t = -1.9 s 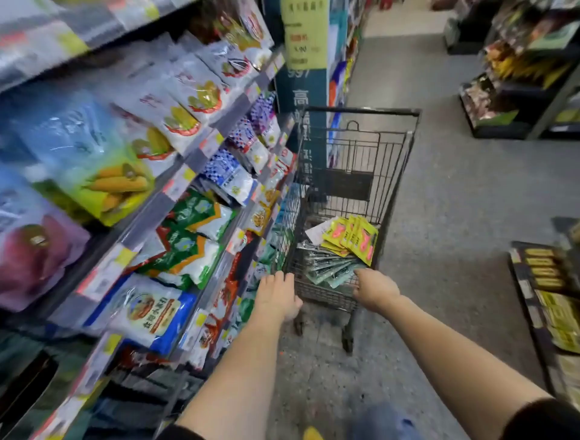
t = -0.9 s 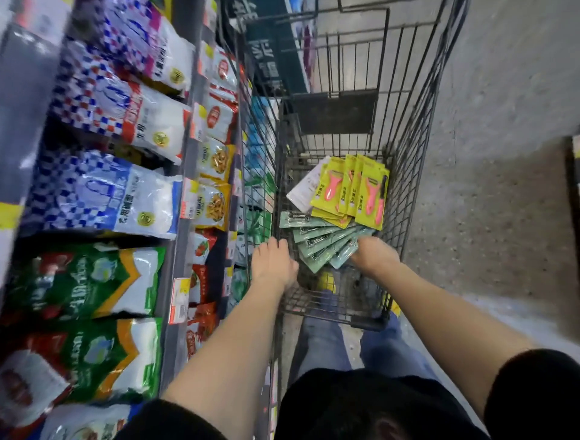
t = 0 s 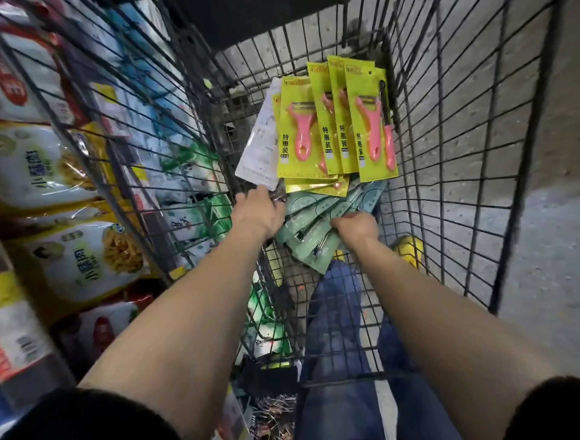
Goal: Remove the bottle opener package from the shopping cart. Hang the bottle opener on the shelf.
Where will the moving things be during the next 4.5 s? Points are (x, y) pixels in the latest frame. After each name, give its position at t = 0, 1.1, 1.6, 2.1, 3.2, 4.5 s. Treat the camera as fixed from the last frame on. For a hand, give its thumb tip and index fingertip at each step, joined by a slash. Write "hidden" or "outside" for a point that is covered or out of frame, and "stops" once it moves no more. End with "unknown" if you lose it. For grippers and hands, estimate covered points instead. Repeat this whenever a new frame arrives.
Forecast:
green-carded corkscrew bottle opener: (324, 238) (364, 249) (395, 278) outside outside outside
green-carded corkscrew bottle opener: (295, 203) (299, 254) (282, 293) outside outside outside
left hand: (278, 201)/(264, 198) (302, 261)/(289, 249) (281, 299)/(277, 284) outside outside outside
right hand: (333, 221)/(337, 228) (371, 250)/(374, 233) (403, 256)/(401, 231) outside outside outside

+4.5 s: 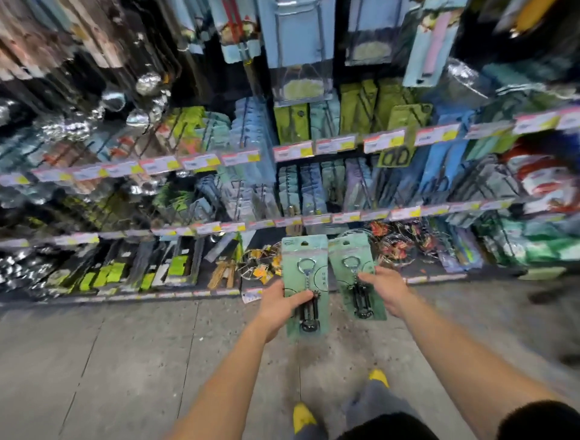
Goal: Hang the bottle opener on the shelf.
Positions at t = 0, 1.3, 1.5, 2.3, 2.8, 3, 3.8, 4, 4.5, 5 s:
green-carded corkscrew bottle opener: (356, 277) (352, 243) (349, 239) (347, 238) (346, 229) (348, 225) (340, 200) stops
green-carded corkscrew bottle opener: (306, 286) (323, 254) (324, 256) (326, 260) (329, 261) (332, 261) (341, 254) (342, 251) (343, 244) (345, 243)
left hand: (311, 295)/(306, 285) (327, 262)/(326, 257) (328, 264)/(326, 258) (330, 267)/(329, 260) (332, 266)/(330, 261) (334, 266)/(333, 262) (338, 261)/(335, 258) (334, 264)/(334, 258) (334, 253)/(334, 250) (336, 251)/(337, 246)
right hand: (359, 274)/(363, 271) (354, 241)/(360, 243) (350, 236)/(358, 236) (344, 234)/(351, 233) (346, 228)/(351, 225) (349, 228)/(353, 225) (346, 241)/(344, 237) (346, 238)/(343, 233) (346, 228)/(346, 225) (347, 223)/(348, 222)

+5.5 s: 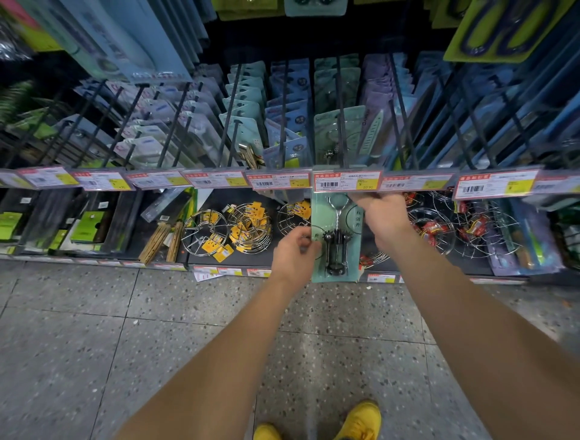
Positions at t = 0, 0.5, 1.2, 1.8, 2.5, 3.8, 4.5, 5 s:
green-carded corkscrew bottle opener: (337, 230) (337, 234) (333, 230) (338, 229) (335, 232) (337, 205) (339, 129) (339, 129)
left hand: (318, 242)/(321, 237) (316, 249)/(319, 243) (312, 242)/(317, 235) (317, 243)/(321, 235) (314, 245)/(320, 232) (318, 216)/(315, 199) (359, 223)/(352, 202) (555, 295)/(548, 260)
right hand: (348, 192)/(348, 187) (351, 202)/(348, 195) (344, 193)/(344, 185) (352, 195)/(351, 186) (348, 196)/(347, 190) (352, 175)/(357, 161) (375, 213)/(378, 195) outside/(570, 269)

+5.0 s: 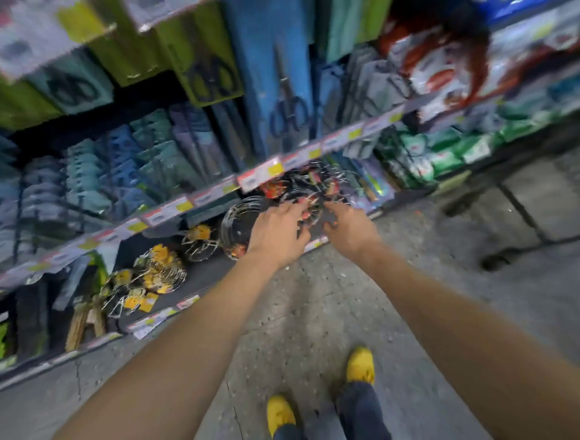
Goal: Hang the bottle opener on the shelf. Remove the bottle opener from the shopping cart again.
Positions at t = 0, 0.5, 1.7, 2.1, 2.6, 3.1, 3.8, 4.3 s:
left hand: (305, 226)/(304, 207) outside outside outside outside outside outside outside
right hand: (325, 222)/(321, 206) outside outside outside outside outside outside outside

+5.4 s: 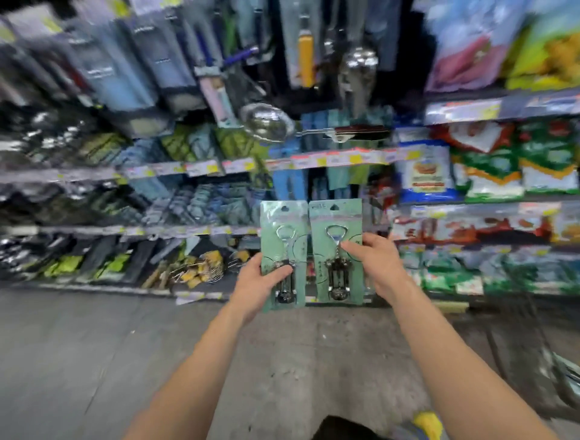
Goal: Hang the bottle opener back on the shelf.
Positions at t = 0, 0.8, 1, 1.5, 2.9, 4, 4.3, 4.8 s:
green-carded corkscrew bottle opener: (337, 252) (218, 243) (213, 244) (216, 257) (231, 251) (232, 232) (220, 235) hidden
green-carded corkscrew bottle opener: (285, 255) (179, 245) (177, 246) (197, 264) (217, 256) (223, 255) (230, 253) (234, 246)
left hand: (292, 270)/(285, 257) (182, 258)/(179, 248) (178, 258)/(176, 249) (192, 274)/(193, 267) (214, 268)/(213, 259) (219, 265)/(218, 257) (223, 266)/(222, 257) (225, 267)/(225, 259)
right hand: (338, 243)/(341, 241) (221, 240)/(222, 235) (214, 240)/(216, 238) (217, 254)/(224, 255) (224, 245)/(229, 239) (230, 238)/(240, 232) (230, 250)/(225, 247) (227, 244)/(226, 240)

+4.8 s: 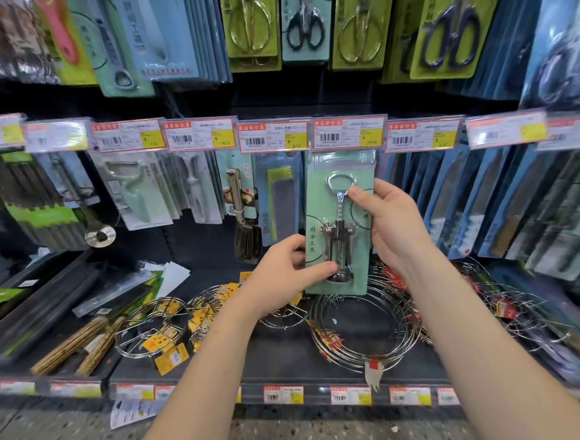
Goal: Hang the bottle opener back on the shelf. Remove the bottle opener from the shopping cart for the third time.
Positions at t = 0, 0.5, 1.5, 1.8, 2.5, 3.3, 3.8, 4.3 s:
green-carded corkscrew bottle opener: (339, 222) (336, 209) (332, 216) (335, 217) (334, 207) (316, 198) (316, 198) hidden
left hand: (335, 266)/(327, 247) (330, 265)/(316, 233) (333, 269)/(321, 246) (334, 273)/(325, 247) (330, 259)/(309, 232) (356, 286)/(351, 264) outside unknown
right hand: (350, 191)/(344, 184) (347, 177)/(342, 169) (341, 186)/(346, 183) (343, 190)/(341, 183) (339, 173)/(355, 171) (369, 258)/(371, 244) outside unknown

